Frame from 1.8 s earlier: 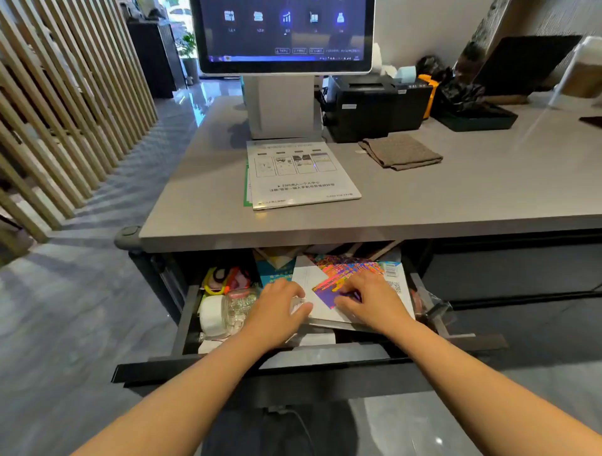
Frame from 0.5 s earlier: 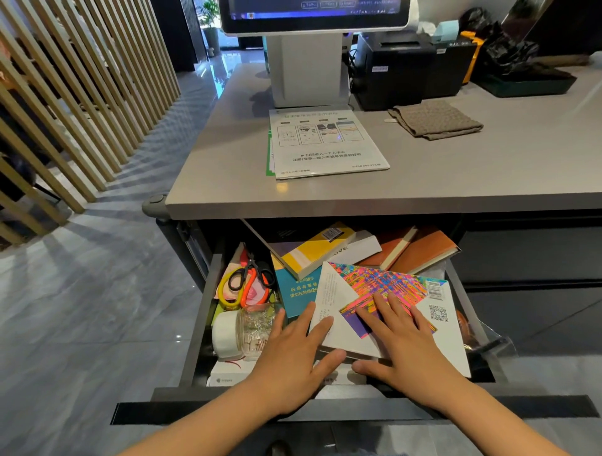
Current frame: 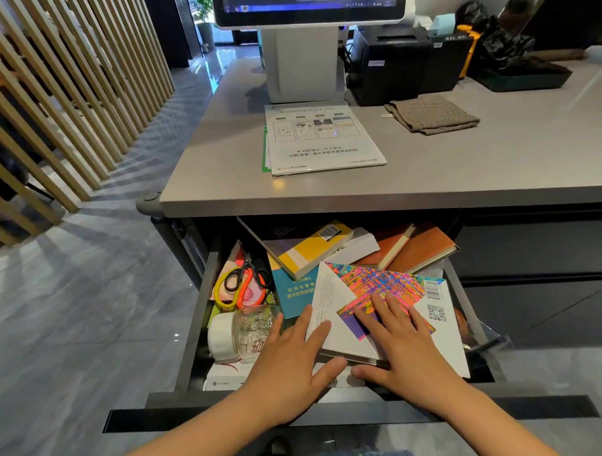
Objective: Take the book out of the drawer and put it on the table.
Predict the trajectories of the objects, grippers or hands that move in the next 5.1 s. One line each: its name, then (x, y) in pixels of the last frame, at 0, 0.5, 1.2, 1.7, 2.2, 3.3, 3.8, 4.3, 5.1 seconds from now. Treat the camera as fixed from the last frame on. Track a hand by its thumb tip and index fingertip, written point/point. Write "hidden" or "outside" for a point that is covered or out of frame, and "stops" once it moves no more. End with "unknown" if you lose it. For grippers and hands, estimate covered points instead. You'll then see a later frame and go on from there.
white book with colorful purple pattern: (386, 315) (388, 316) (349, 251) (300, 185) (278, 166) (284, 153) stops
dark portrait book with yellow band: (299, 243) (299, 243) (299, 243) (299, 243) (299, 243) (299, 243) (283, 239) (277, 267) (304, 295)
left hand: (344, 357)/(333, 313) (347, 357)/(342, 300) (300, 259)/(289, 239) (258, 196)/(259, 164) (269, 215)/(259, 156) (286, 276)/(272, 260) (285, 282)/(276, 262) (246, 272)/(235, 261) (268, 248)/(279, 244)
right hand: (347, 360)/(351, 296) (375, 345)/(356, 289) (369, 238)/(360, 206) (330, 174)/(321, 157) (288, 209)/(298, 156) (284, 296)/(299, 257) (294, 264)/(292, 236) (313, 312)/(298, 281) (331, 303)/(320, 285)

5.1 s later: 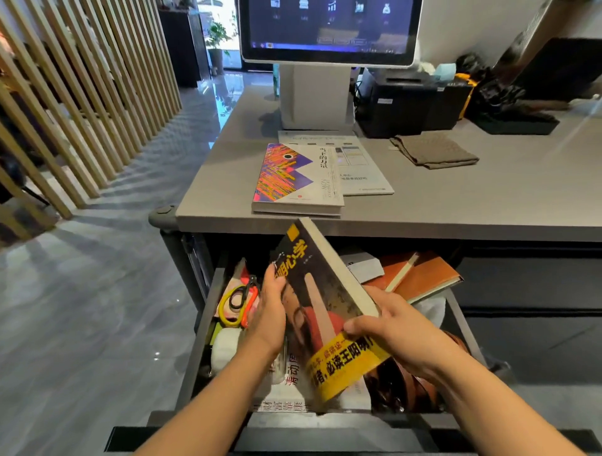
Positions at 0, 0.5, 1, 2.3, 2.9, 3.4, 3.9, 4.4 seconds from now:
dark portrait book with yellow band: (325, 315) (336, 332) (334, 332) (343, 375) stops
orange-brown leather notebook with clasp: (393, 271) (393, 271) (390, 273) (454, 287) (404, 270) (374, 281) (339, 327) (344, 326)
left hand: (283, 267)/(290, 264) (365, 352)/(347, 297) (361, 348)/(347, 297) (367, 275)/(346, 255) (345, 269)/(353, 270) (306, 266)/(307, 249) (301, 265)/(302, 255) (383, 313)/(380, 286)
right hand: (344, 325)/(334, 307) (378, 361)/(371, 349) (379, 298)/(381, 266) (506, 306)/(495, 285) (474, 290)/(467, 265) (428, 293)/(428, 272) (383, 353)/(386, 357) (412, 302)/(394, 273)

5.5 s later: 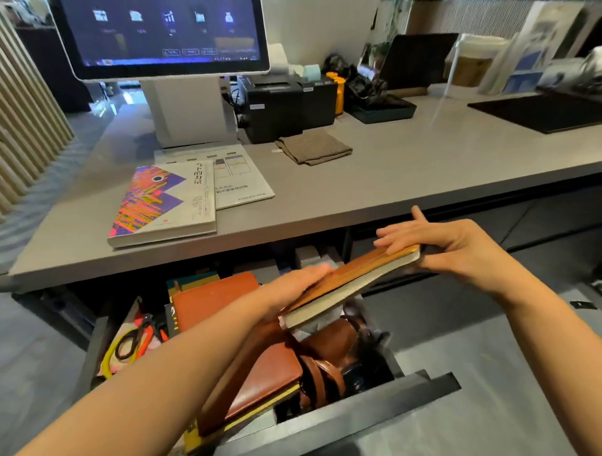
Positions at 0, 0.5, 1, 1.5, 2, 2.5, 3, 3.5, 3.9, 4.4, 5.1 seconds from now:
dark portrait book with yellow band: (230, 409) (230, 409) (230, 409) (230, 409) (230, 409) (230, 409) (230, 409) (222, 358) (218, 342) (152, 265) (148, 196)
orange-brown leather notebook with clasp: (240, 343) (240, 343) (240, 343) (263, 369) (305, 297) (277, 205) (272, 202) stops
brown and gold notebook: (348, 282) (300, 303) (234, 338) (261, 330) (309, 280) (275, 183) (270, 183) stops
left hand: (328, 262)/(345, 274) (275, 289)/(282, 280) (194, 340)/(193, 317) (212, 327)/(206, 307) (261, 273)/(260, 253) (234, 188)/(238, 179) (220, 261)/(218, 241) (198, 326)/(187, 323) (186, 317)/(168, 291) (116, 239)/(104, 209) (151, 251)/(139, 194)
right hand: (398, 267)/(382, 251) (334, 250)/(320, 256) (263, 312)/(250, 306) (291, 319)/(282, 300) (345, 275)/(338, 251) (298, 174)/(300, 162) (277, 239)/(267, 222) (252, 319)/(260, 320) (247, 294)/(242, 291) (188, 214)/(187, 214) (172, 241)/(180, 187)

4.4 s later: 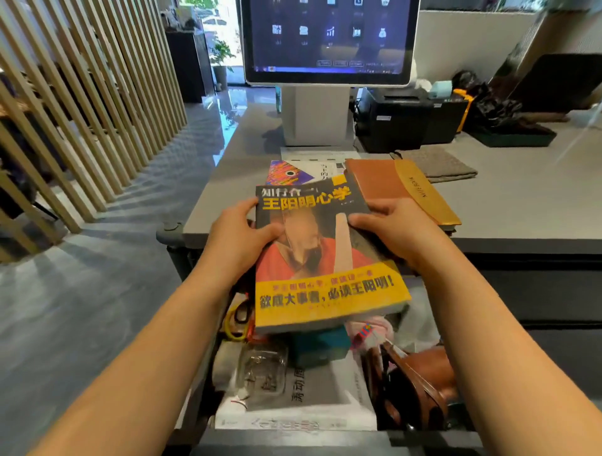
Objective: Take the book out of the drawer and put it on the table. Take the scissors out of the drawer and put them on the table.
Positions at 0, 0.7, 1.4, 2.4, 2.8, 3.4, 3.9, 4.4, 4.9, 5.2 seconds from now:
dark portrait book with yellow band: (322, 254) (300, 191) stops
long teal box with lotus picture: (318, 343) (318, 343) (315, 316) (362, 309) (414, 293) (480, 205) (465, 203) (466, 197) stops
bunch of scissors with yellow, red and black handles: (240, 322) (240, 322) (240, 322) (240, 322) (240, 322) (240, 322) (240, 322) (240, 322) (264, 315) (257, 316)
left hand: (282, 224)/(274, 197) (293, 239)/(284, 187) (301, 305)/(304, 307) (293, 280)/(291, 273) (337, 278)/(332, 258) (433, 178)/(435, 164) (456, 206)/(445, 194) (405, 252)/(404, 217) (253, 301)/(248, 300) (245, 305)/(244, 302)
right hand: (346, 214)/(341, 213) (311, 233)/(320, 186) (320, 309)/(325, 315) (418, 352)/(384, 280) (514, 346)/(457, 267) (533, 250)/(518, 196) (463, 218)/(480, 200) (411, 256)/(400, 229) (299, 313)/(290, 306) (267, 310)/(259, 300)

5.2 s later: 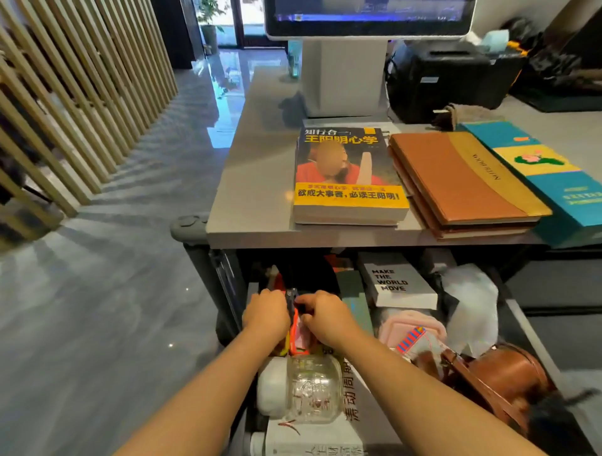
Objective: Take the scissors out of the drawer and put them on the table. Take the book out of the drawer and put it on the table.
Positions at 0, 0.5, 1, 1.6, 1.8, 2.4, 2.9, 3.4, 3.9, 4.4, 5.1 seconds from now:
bunch of scissors with yellow, red and black handles: (293, 318) (298, 318) (315, 316) (344, 336) (343, 335) (371, 328) (497, 301) outside outside outside outside
left hand: (277, 306)/(275, 301) (280, 316)/(284, 308) (301, 303)/(311, 286) (351, 328)/(354, 332) (340, 323)/(345, 326) (358, 331)/(378, 332) (441, 280)/(486, 296) (583, 203)/(576, 188) outside outside (353, 309)/(350, 286)
right hand: (305, 312)/(293, 300) (296, 323)/(306, 326) (309, 289)/(324, 295) (345, 325)/(354, 331) (346, 345)/(355, 341) (383, 346)/(387, 334) (507, 322)/(521, 307) outside outside outside (383, 298)/(379, 275)

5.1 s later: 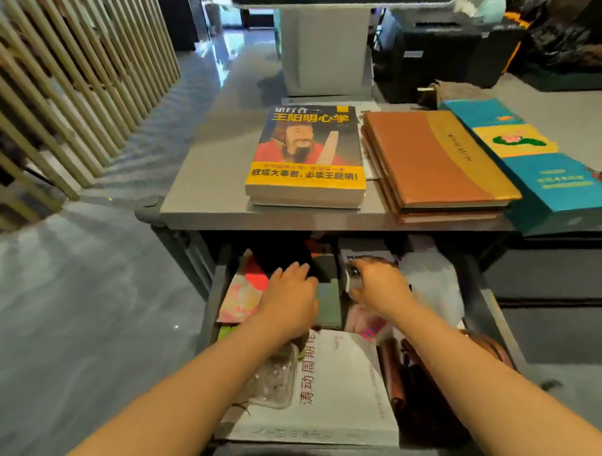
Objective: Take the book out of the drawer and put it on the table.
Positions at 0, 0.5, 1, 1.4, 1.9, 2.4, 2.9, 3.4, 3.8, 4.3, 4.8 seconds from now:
clear jar with white lid: (266, 376) (266, 376) (268, 366) (313, 331) (316, 311) (304, 337) stops
white book with red title: (315, 387) (315, 387) (320, 386) (312, 386) (306, 386) (319, 371) (362, 337) (412, 318) (465, 309) (406, 186) (332, 145)
left hand: (317, 294)/(318, 271) (288, 319)/(279, 283) (295, 389)/(311, 330) (330, 359)/(337, 304) (329, 349)/(366, 328) (338, 428)/(365, 352) (361, 360)/(391, 321) (366, 328)/(422, 307) (374, 347)/(438, 331) (328, 211)/(350, 142) (265, 140)/(280, 144)
right hand: (351, 284)/(351, 261) (286, 297)/(297, 267) (336, 439)/(311, 354) (365, 410)/(320, 367) (391, 429)/(319, 384) (372, 395)/(340, 365) (410, 306)/(384, 319) (398, 304)/(385, 313) (454, 265)/(431, 276) (432, 145)/(427, 132) (318, 146)/(336, 125)

